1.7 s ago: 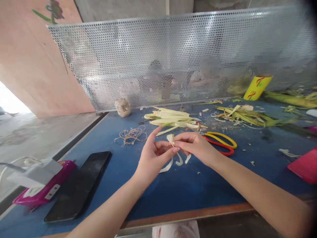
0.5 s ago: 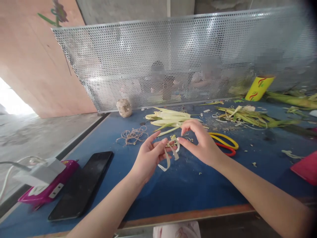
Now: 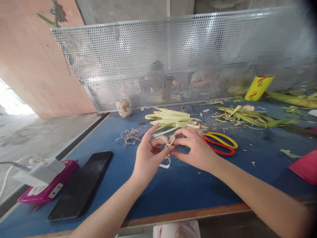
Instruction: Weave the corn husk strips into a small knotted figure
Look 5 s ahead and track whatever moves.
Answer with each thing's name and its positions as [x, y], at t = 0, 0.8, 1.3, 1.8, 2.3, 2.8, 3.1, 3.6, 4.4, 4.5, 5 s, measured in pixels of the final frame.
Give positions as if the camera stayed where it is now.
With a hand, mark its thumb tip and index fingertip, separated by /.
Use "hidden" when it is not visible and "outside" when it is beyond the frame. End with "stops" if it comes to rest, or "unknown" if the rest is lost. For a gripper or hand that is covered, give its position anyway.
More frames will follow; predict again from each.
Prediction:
left hand: [175, 147]/[159, 126] [169, 140]/[155, 124] [170, 145]/[152, 122] [167, 140]/[151, 123] [167, 140]/[150, 125] [175, 149]/[156, 127] [172, 148]/[157, 126] [175, 152]/[160, 129] [176, 151]/[162, 128] [177, 150]/[162, 128] [169, 141]/[160, 129]
right hand: [170, 152]/[172, 151] [172, 151]/[173, 153] [169, 147]/[171, 152] [172, 144]/[175, 151] [173, 139]/[176, 146] [171, 147]/[173, 148] [172, 148]/[173, 150] [173, 141]/[173, 147] [173, 145]/[172, 147] [173, 145]/[174, 147] [175, 136]/[172, 140]

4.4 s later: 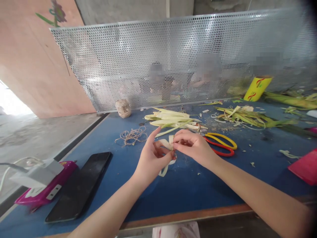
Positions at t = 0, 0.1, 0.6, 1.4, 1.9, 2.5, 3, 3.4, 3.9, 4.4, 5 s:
left hand: [176, 152]/[161, 128] [176, 150]/[161, 128] [168, 142]/[160, 130] [167, 140]/[150, 125] [168, 141]/[152, 125] [171, 146]/[152, 128] [169, 146]/[154, 129] [167, 145]/[152, 126] [169, 144]/[155, 129] [172, 146]/[157, 129] [168, 144]/[153, 128]
right hand: [173, 146]/[172, 148] [173, 146]/[173, 148] [174, 137]/[172, 140] [173, 148]/[166, 140] [172, 148]/[172, 153] [176, 146]/[171, 141] [172, 156]/[170, 158] [174, 137]/[175, 141] [173, 140]/[174, 145] [173, 138]/[175, 144] [176, 145]/[175, 150]

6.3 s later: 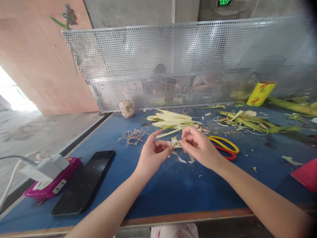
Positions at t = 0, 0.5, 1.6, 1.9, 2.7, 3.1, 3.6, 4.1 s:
left hand: [176, 148]/[163, 131] [174, 146]/[162, 132] [181, 156]/[166, 130] [181, 151]/[167, 129] [178, 150]/[171, 133] [181, 151]/[170, 134] [182, 155]/[172, 134] [183, 157]/[173, 136]
right hand: [181, 143]/[184, 142] [180, 149]/[174, 149] [173, 151]/[180, 145] [174, 152]/[182, 143] [175, 146]/[178, 152] [176, 143]/[178, 142] [175, 147]/[175, 149] [178, 144]/[174, 139]

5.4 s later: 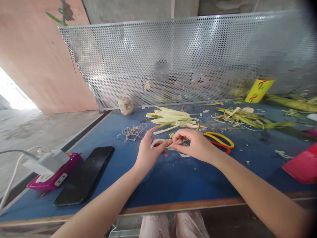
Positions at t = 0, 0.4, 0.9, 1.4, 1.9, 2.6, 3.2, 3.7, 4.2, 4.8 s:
knotted corn husk figure: [172, 141] [172, 141] [172, 141] [172, 142] [172, 141] [173, 143] [173, 141] [173, 140] [175, 135] [175, 136]
left hand: [173, 142]/[160, 127] [173, 141]/[161, 129] [173, 146]/[163, 127] [175, 150]/[164, 127] [173, 145]/[158, 123] [172, 147]/[146, 118] [173, 146]/[150, 118] [174, 145]/[152, 116] [172, 144]/[151, 115] [173, 144]/[160, 123]
right hand: [173, 146]/[177, 146] [174, 146]/[178, 146] [175, 145]/[178, 147] [174, 146]/[178, 146] [173, 141]/[172, 141] [169, 150]/[171, 146] [172, 145]/[173, 145] [172, 144]/[173, 146] [178, 134]/[178, 136] [183, 128]/[183, 128]

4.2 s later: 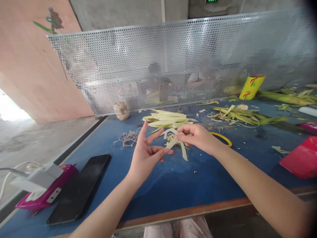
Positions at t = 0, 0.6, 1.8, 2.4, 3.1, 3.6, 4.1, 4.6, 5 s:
knotted corn husk figure: [172, 139] [172, 140] [168, 145] [169, 144] [170, 146] [169, 144] [169, 142] [167, 144] [169, 145]
left hand: [169, 150]/[146, 120] [170, 149]/[156, 127] [168, 143]/[153, 127] [167, 141]/[155, 128] [176, 149]/[164, 133] [172, 145]/[160, 130] [170, 145]/[154, 126] [165, 140]/[152, 124] [168, 145]/[153, 123]
right hand: [175, 138]/[176, 140] [179, 132]/[180, 131] [169, 146]/[171, 153] [172, 143]/[171, 149] [172, 145]/[169, 144] [170, 144]/[168, 137] [174, 147]/[169, 138] [173, 148]/[170, 144] [166, 151]/[163, 150]

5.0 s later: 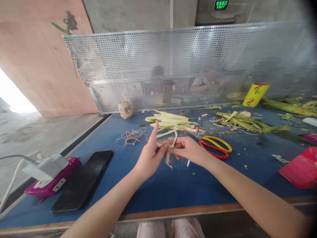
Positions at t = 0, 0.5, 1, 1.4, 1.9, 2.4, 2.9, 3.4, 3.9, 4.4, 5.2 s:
left hand: [169, 145]/[157, 123] [166, 141]/[149, 122] [163, 137]/[147, 122] [172, 147]/[154, 127] [173, 147]/[154, 127] [173, 145]/[151, 125] [167, 138]/[157, 131] [173, 143]/[160, 128] [171, 145]/[156, 125] [167, 139]/[152, 124] [165, 139]/[147, 122]
right hand: [167, 151]/[164, 150] [168, 145]/[167, 145] [173, 138]/[174, 140] [170, 141]/[171, 141] [174, 136]/[172, 142] [171, 139]/[171, 142] [171, 140]/[169, 141] [173, 138]/[172, 140] [171, 140]/[167, 141] [173, 146]/[167, 146] [167, 143]/[168, 147]

